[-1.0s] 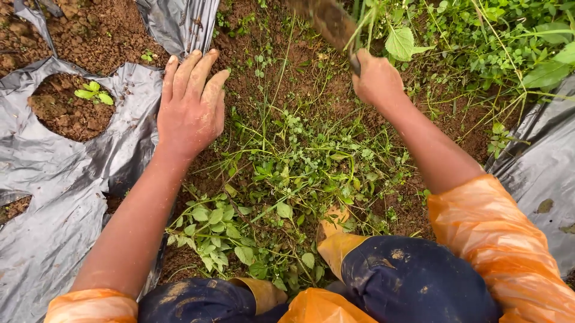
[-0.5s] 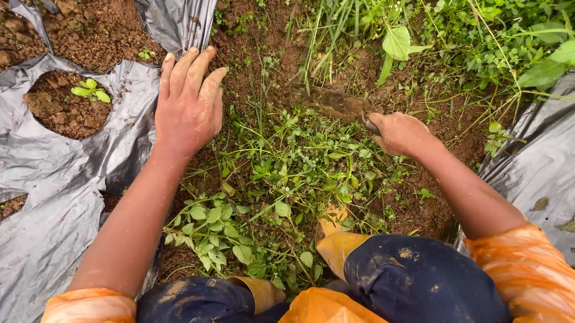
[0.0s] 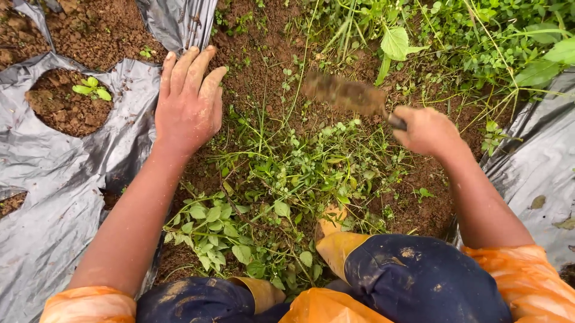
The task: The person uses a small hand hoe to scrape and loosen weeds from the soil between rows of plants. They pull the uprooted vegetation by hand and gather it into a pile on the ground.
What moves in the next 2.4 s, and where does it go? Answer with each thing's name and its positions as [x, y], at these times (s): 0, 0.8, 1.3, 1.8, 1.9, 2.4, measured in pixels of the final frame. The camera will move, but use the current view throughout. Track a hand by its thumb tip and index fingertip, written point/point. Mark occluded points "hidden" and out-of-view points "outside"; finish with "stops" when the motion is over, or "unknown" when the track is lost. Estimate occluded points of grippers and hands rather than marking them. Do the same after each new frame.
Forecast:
muddy hand hoe with wooden handle: [376, 106] [279, 106] [273, 106] [279, 98] [273, 98] [271, 91]
left hand: [215, 80]/[223, 69] [200, 90]/[216, 62] stops
right hand: [399, 129]/[399, 135] [291, 112]/[295, 134] [288, 112]/[291, 134] [293, 105]/[294, 128] [288, 105]/[290, 128] [289, 98]/[288, 120]

